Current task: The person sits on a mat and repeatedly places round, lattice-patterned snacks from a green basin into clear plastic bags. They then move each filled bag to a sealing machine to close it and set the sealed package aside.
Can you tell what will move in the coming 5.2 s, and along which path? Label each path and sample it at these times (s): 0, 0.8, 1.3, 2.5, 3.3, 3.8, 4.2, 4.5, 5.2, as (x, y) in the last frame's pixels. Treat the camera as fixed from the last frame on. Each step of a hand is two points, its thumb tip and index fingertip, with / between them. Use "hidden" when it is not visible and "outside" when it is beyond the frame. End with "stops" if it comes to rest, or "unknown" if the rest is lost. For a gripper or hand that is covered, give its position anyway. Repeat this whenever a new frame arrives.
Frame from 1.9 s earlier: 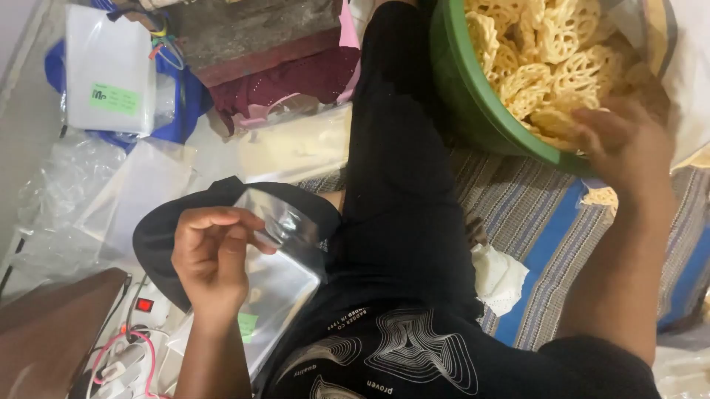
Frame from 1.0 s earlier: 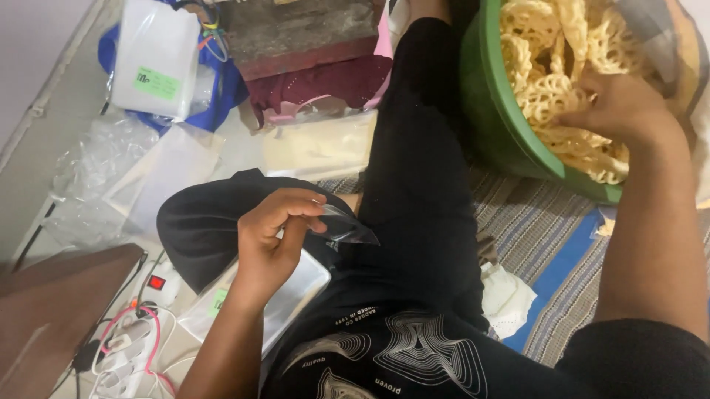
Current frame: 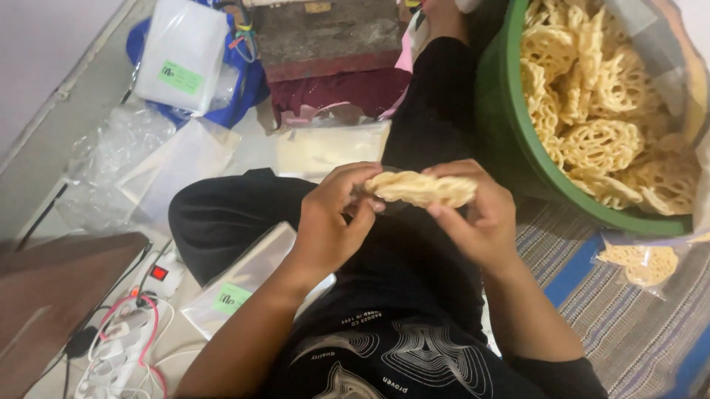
clear plastic bag: (388, 205) (374, 216) (356, 210) (392, 247) (369, 205) (399, 235) (399, 239) (399, 230) (402, 243)
round lattice snack: (422, 188) (383, 206) hidden (376, 264) (360, 230) (378, 255) (375, 264) (378, 258) (375, 267)
round lattice snack: hidden hidden hidden (605, 135) (581, 114) (440, 183) (496, 154) (418, 206) (399, 240)
left hand: (368, 197)/(378, 171) (361, 216)/(371, 184) (355, 211)/(371, 177) (371, 271)/(378, 246) (360, 234)/(354, 184) (381, 265)/(393, 208) (379, 278)/(396, 218) (385, 268)/(392, 219) (386, 272)/(398, 225)
right hand: (426, 206)/(436, 179) (393, 217)/(395, 212) (370, 211)/(357, 200) (579, 149)/(587, 168) (577, 130)/(598, 125) (478, 190)/(463, 172) (542, 151)/(559, 149) (453, 206)/(448, 197) (435, 261)/(421, 237)

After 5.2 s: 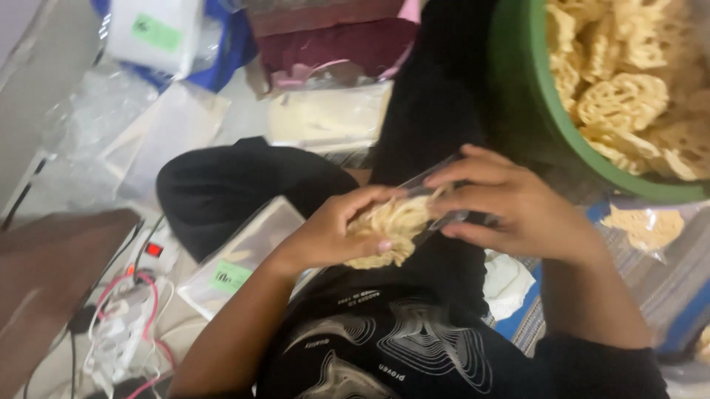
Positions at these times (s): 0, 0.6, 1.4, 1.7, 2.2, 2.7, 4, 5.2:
clear plastic bag: (408, 216) (427, 210) (409, 162) (395, 171) (401, 201) (411, 207) (411, 204) (403, 205)
round lattice snack: (379, 242) (400, 244) (407, 202) (389, 208) (387, 238) (398, 241) (398, 239) (391, 239)
round lattice snack: (405, 213) (412, 223) (410, 166) (393, 171) (396, 204) (410, 209) (409, 203) (402, 203)
left hand: (391, 248)/(404, 196) (410, 244)/(421, 200) (397, 169)/(405, 148) (384, 174)/(387, 154) (394, 207)/(398, 184) (406, 219)/(410, 191) (406, 215)/(410, 189) (397, 213)/(403, 189)
right hand: (445, 236)/(430, 210) (612, 91)/(585, 82) (484, 128)/(475, 108) (438, 130)/(432, 131) (575, 108)/(591, 79) (656, 111)/(642, 134) (551, 102)/(587, 129) (602, 89)/(609, 74)

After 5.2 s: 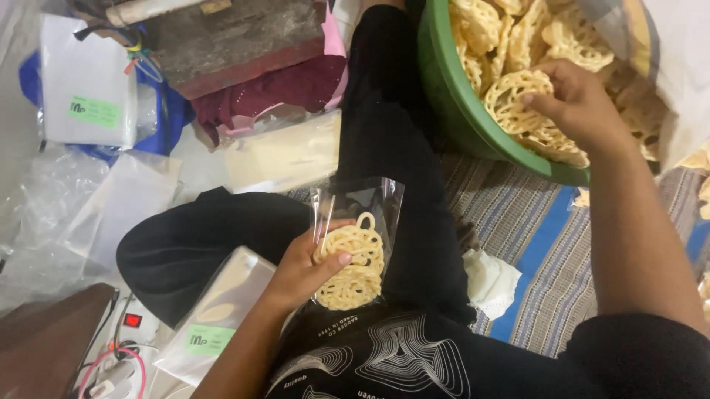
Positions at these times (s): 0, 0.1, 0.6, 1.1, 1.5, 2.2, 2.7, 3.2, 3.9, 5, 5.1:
clear plastic bag: (354, 243) (357, 245) (359, 244) (353, 245) (351, 247) (349, 245) (351, 243) (350, 235) (355, 237) (347, 216) (356, 211)
round lattice snack: (348, 279) (351, 281) (354, 281) (349, 283) (347, 285) (346, 283) (348, 280) (347, 273) (353, 274) (335, 249) (338, 239)
round lattice snack: (353, 242) (356, 243) (358, 243) (352, 244) (350, 246) (349, 243) (351, 241) (351, 235) (355, 235) (342, 220) (344, 219)
round lattice snack: (518, 100) (515, 101) (579, 28) hidden hidden hidden hidden hidden hidden hidden hidden
round lattice snack: hidden hidden hidden hidden hidden hidden hidden (548, 9) (549, 73) (516, 77) (516, 77)
small lattice snack piece: hidden hidden hidden hidden hidden hidden hidden hidden hidden (535, 70) (459, 131)
left hand: (348, 254)/(354, 225) (351, 255)/(357, 226) (355, 257)/(358, 225) (348, 255)/(353, 227) (346, 258)/(349, 229) (345, 257)/(348, 229) (349, 254)/(352, 227) (346, 249)/(351, 223) (351, 249)/(356, 223) (343, 240)/(338, 199) (350, 243)/(345, 193)
right hand: (522, 97)/(527, 80) (524, 95)/(530, 93) (613, 26)/(617, 6) unknown

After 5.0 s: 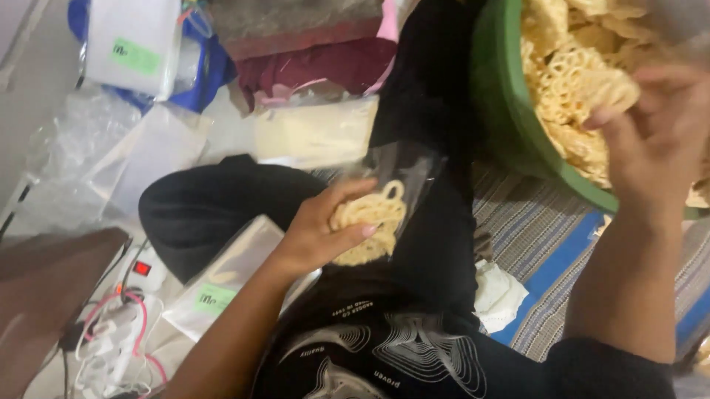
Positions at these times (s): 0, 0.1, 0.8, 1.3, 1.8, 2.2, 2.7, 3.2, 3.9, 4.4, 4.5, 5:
clear plastic bag: (379, 207) (390, 204) (363, 220) (376, 220) (358, 218) (341, 197) (320, 117) (304, 41) (297, 50) (298, 174) (256, 182) (372, 338)
round lattice snack: (362, 238) (366, 229) (348, 226) (348, 237) (346, 231) (326, 207) (315, 123) (306, 74) (295, 84) (283, 194) (243, 207) (371, 234)
round lattice snack: (373, 211) (377, 210) hidden hidden hidden hidden hidden (300, 38) (290, 52) hidden hidden hidden
small lattice snack piece: (608, 91) (515, 141) (442, 180) (391, 208) (377, 213) (358, 201) (340, 111) (319, 1) (311, 22) (320, 159) (277, 163) hidden
left hand: (371, 231)/(372, 188) (379, 235)/(381, 184) (363, 244)/(355, 195) (364, 253)/(359, 200) (310, 223)/(319, 211) (280, 183)/(272, 182) (262, 108)/(267, 114) outside outside/(247, 2) (238, 142)/(248, 140) (188, 162)/(203, 161) outside/(292, 382)
right hand: (591, 114)/(618, 92) (522, 143)/(518, 132) (405, 240)/(385, 211) (420, 209)/(413, 178) (431, 197)/(423, 195) (415, 173)/(420, 177) (366, 92)/(368, 93) outside outside (369, 127)/(366, 127) (409, 127)/(401, 133) (355, 288)/(347, 226)

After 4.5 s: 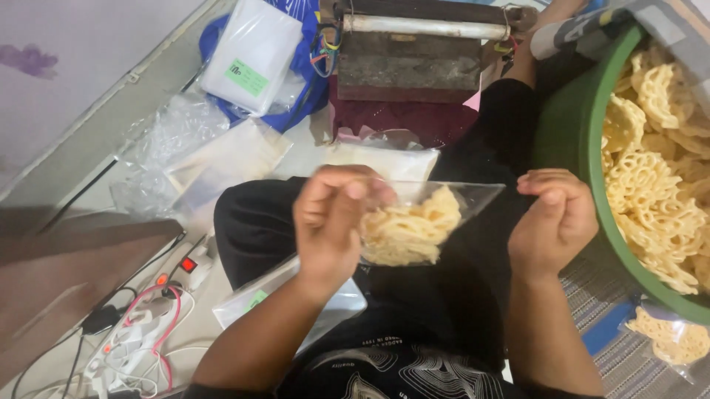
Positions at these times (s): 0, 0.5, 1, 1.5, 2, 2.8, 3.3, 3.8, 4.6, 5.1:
clear plastic bag: (416, 219) (504, 385) (534, 316) hidden hidden hidden hidden hidden hidden hidden
clear plastic bag: hidden hidden hidden (384, 175) (382, 175) (456, 306) (454, 320) (457, 294) (386, 270) (458, 249)
round lattice snack: (399, 238) (479, 284) (534, 316) hidden hidden hidden hidden hidden hidden hidden
round lattice snack: (640, 188) (640, 188) (640, 188) (640, 188) (640, 188) (694, 184) (657, 124) hidden hidden hidden
small round lattice snack: hidden hidden hidden hidden hidden hidden hidden hidden (649, 214) (499, 235)
round lattice snack: hidden hidden hidden hidden hidden hidden hidden hidden (686, 194) (537, 203)
left hand: (363, 191)/(370, 192) outside (488, 369)/(500, 255) (357, 194)/(346, 168) (355, 176)/(352, 164) (492, 330)/(503, 294) (437, 292)/(419, 239) (427, 267)/(424, 238) (379, 242)/(387, 211) (434, 237)/(452, 226)
right hand: (538, 198)/(517, 199) (451, 331)/(447, 271) (561, 321)/(528, 289) outside (648, 204)/(679, 171) (702, 194)/(703, 182) (662, 147)/(680, 142) (679, 218)/(700, 213) (664, 233)/(667, 224) (531, 252)/(524, 220)

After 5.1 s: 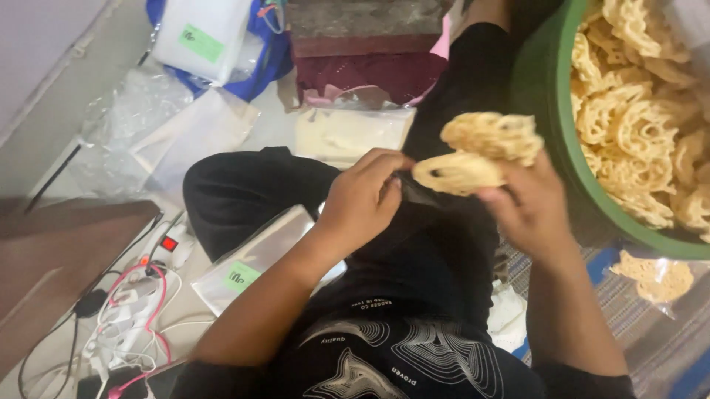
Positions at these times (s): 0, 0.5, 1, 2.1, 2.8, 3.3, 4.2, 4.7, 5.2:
clear plastic bag: (419, 194) (401, 178) (404, 179) (400, 201) (424, 192) (421, 202) (434, 202) (464, 223) (455, 224)
small round lattice snack: (457, 174) (402, 174) (394, 178) (368, 216) (380, 215) (384, 222) (413, 244) (422, 251) (423, 252)
round lattice snack: (493, 135) (478, 136) (471, 150) (432, 153) (455, 175) (431, 195) (429, 212) (451, 231) (449, 237)
round lattice snack: hidden hidden hidden hidden hidden hidden hidden (545, 167) (469, 196)
left hand: (392, 182)/(410, 169) (380, 184)/(394, 160) (373, 178)/(386, 162) (386, 218)/(367, 142) (374, 229)/(386, 190) (393, 227)/(400, 190) (426, 223)/(424, 190) (442, 248)/(453, 197) (437, 254)/(442, 206)
right hand: (488, 186)/(482, 156) (467, 175)/(460, 156) (468, 185)/(464, 169) (431, 181)/(437, 136) (476, 161)/(465, 134) (471, 174)/(454, 167) (665, 129)/(672, 113) (572, 166)/(589, 147) (501, 193)/(506, 191)

